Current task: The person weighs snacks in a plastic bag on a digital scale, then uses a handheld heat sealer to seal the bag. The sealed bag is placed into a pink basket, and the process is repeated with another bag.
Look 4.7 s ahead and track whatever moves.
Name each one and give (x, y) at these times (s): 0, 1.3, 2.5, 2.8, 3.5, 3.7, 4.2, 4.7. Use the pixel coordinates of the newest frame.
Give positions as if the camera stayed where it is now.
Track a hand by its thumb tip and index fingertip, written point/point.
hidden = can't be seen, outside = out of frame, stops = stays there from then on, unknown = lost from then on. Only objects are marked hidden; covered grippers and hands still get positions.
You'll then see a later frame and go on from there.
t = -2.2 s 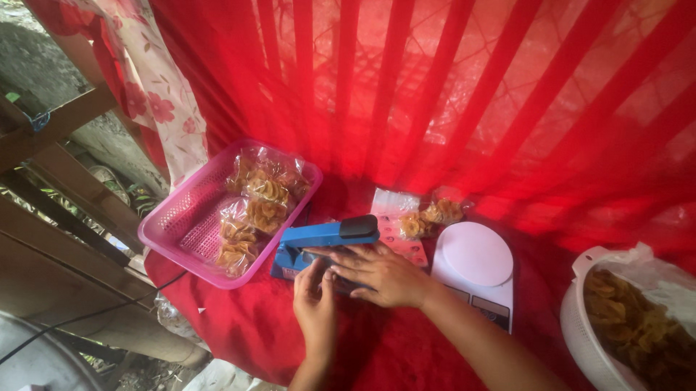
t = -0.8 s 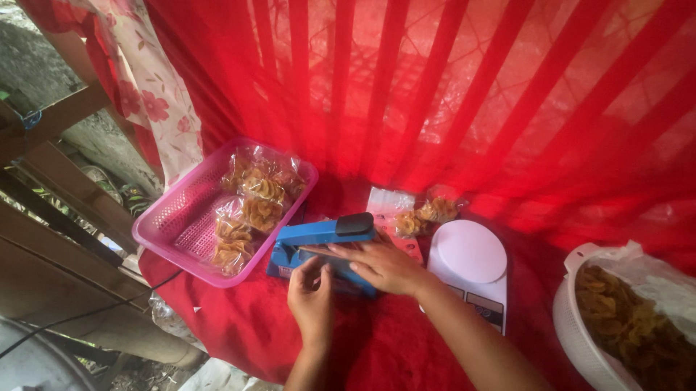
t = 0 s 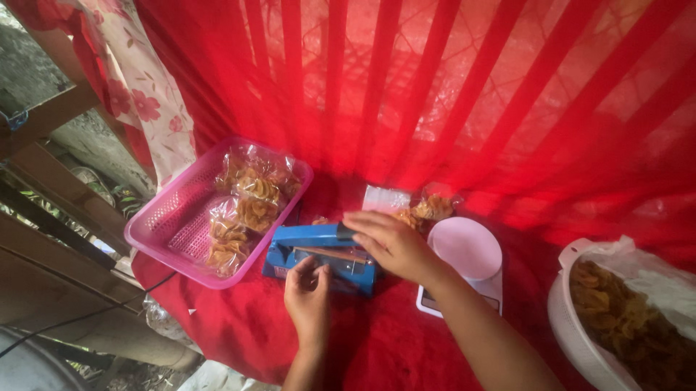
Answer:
clear bag filled with chips: (320, 222) (327, 228) (328, 228) (323, 226) (430, 248) (463, 234) (476, 232) (471, 236)
left hand: (325, 267)/(314, 260) (324, 268)/(318, 259) (328, 268)/(318, 262) (328, 264)/(318, 256) (427, 237)/(422, 221) (438, 206)/(422, 185) (463, 236)/(471, 225) (456, 225)/(466, 222)
right hand: (357, 241)/(346, 220) (367, 257)/(356, 241) (367, 260)/(354, 241) (361, 245)/(349, 226) (418, 254)/(419, 231) (458, 248)/(456, 227) (471, 242)/(463, 228) (469, 243)/(460, 229)

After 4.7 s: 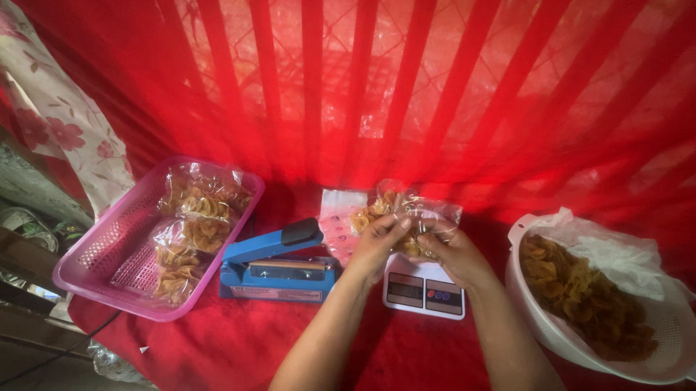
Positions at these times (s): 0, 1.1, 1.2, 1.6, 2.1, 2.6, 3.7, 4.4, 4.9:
clear bag filled with chips: (423, 230) hidden hidden (267, 269) (272, 274) (269, 273) (277, 243) (280, 245) (282, 247)
left hand: (406, 222)/(416, 218) (306, 293)/(307, 276) (283, 292)/(283, 274) (265, 295)/(261, 274) (283, 293)/(262, 274) (274, 285)/(266, 271) (280, 281)/(265, 276) (263, 289)/(266, 286) (278, 280)/(288, 290)
right hand: (422, 237)/(413, 225) (350, 228)/(340, 221) (315, 242)/(308, 232) (301, 281)/(278, 277) (309, 283)/(289, 278) (304, 298)/(284, 275) (311, 268)/(298, 250) (315, 273)/(305, 258) (316, 274)/(306, 262)

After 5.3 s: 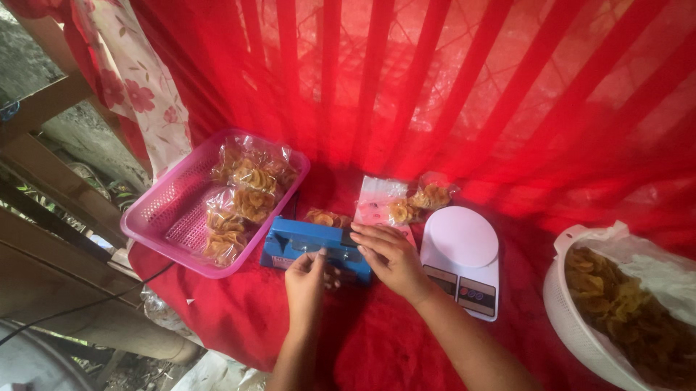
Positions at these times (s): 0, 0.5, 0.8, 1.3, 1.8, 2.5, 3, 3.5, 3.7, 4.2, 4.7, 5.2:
clear bag filled with chips: (325, 219) (325, 220) (325, 220) (325, 218) (325, 213) (457, 228) (467, 225) (457, 225) (458, 223) (464, 224) stops
left hand: (322, 251)/(329, 260) (322, 251)/(329, 259) (323, 251)/(330, 257) (323, 249)/(329, 256) (325, 242)/(331, 247) (452, 200)/(453, 211) (451, 222)/(455, 209) (436, 205)/(440, 215) (435, 205)/(440, 213) (455, 224)/(461, 214) stops
right hand: (360, 248)/(352, 236) (359, 248)/(353, 236) (359, 248)/(353, 236) (361, 246)/(355, 233) (355, 230)/(348, 216) (442, 241)/(444, 221) (460, 237)/(457, 220) (453, 242)/(451, 225) (456, 235)/(451, 224) (464, 231)/(457, 221) stops

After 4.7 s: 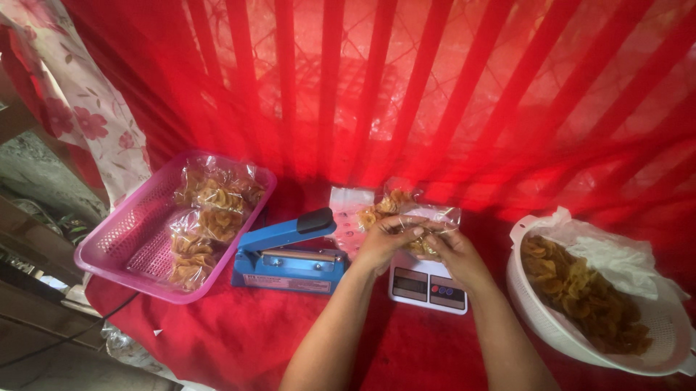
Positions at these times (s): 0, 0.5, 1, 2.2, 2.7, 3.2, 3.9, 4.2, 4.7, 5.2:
clear bag filled with chips: (426, 230) (427, 231) (428, 236) (184, 227) stops
clear plastic bag: hidden hidden hidden hidden hidden hidden (443, 227) (440, 224) (432, 221) (450, 213)
left hand: (419, 230)/(424, 221) (419, 230)/(425, 223) (424, 223)/(429, 213) (376, 265)/(372, 253) (361, 260)/(360, 249) (363, 254)/(357, 248) (400, 226)/(406, 225) (414, 232)/(419, 228) (429, 218)/(431, 221) (445, 224)/(451, 212)
right hand: (430, 236)/(422, 227) (431, 237)/(423, 227) (435, 242)/(428, 224) (414, 256)/(406, 252) (371, 257)/(365, 234) (376, 254)/(370, 246) (478, 210)/(476, 208) (479, 213)/(475, 213) (432, 238)/(441, 218) (472, 226)/(466, 208)

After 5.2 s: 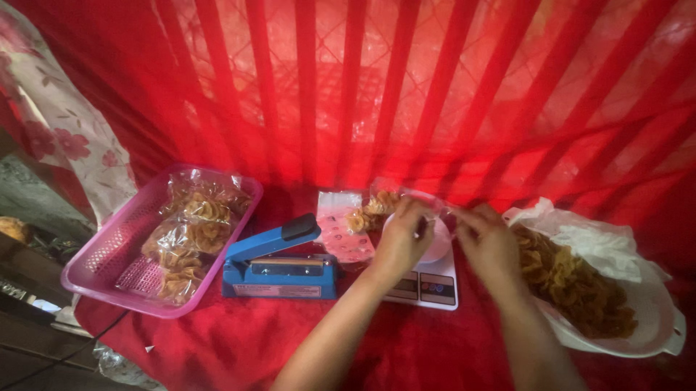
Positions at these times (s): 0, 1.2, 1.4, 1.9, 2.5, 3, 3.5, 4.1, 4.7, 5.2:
clear plastic bag: (436, 215) (455, 229) (460, 233) (463, 234) (455, 222) (456, 231) (444, 239) (465, 229) stops
left hand: (430, 226)/(436, 214) (441, 231)/(452, 223) (451, 236)/(460, 222) (459, 225)/(460, 223) (447, 227)/(454, 216) (448, 228)/(456, 227) (452, 226)/(454, 213) (458, 225)/(461, 198) (453, 227)/(459, 200) (452, 222)/(459, 194)
right hand: (458, 227)/(452, 209) (537, 237)/(543, 236) (545, 231)/(539, 234) (474, 213)/(470, 213) (522, 257)/(525, 254) (532, 238)/(534, 237) (463, 215)/(455, 210) (538, 235)/(539, 230) (557, 240)/(558, 241) (563, 260)/(551, 251)

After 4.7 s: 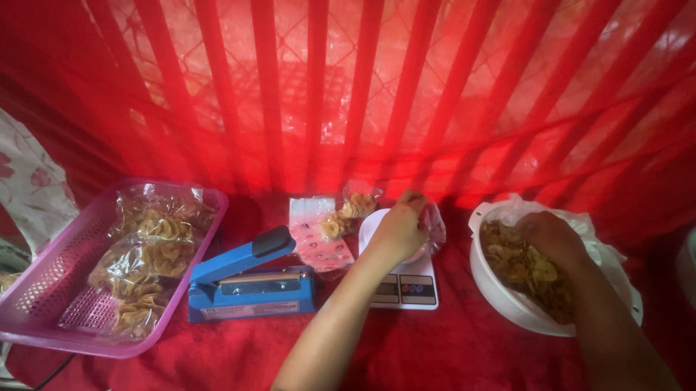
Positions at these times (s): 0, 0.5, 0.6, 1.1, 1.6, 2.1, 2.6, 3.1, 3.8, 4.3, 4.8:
left hand: (421, 227)/(426, 200) (420, 223)/(425, 194) (424, 226)/(421, 198) (419, 226)/(422, 201) (415, 226)/(420, 198) (415, 227)/(420, 201) (419, 227)/(424, 207) (423, 227)/(426, 204) (424, 231)/(427, 210) (427, 234)/(430, 222) (423, 232)/(425, 204)
right hand: (517, 231)/(518, 231) (524, 250)/(513, 241) (529, 253)/(514, 243) (529, 226)/(525, 223) (538, 231)/(536, 231) (533, 237)/(530, 234) (525, 232)/(524, 233) (524, 227)/(523, 221) (521, 237)/(526, 237) (449, 212)/(448, 203) (469, 220)/(462, 209)

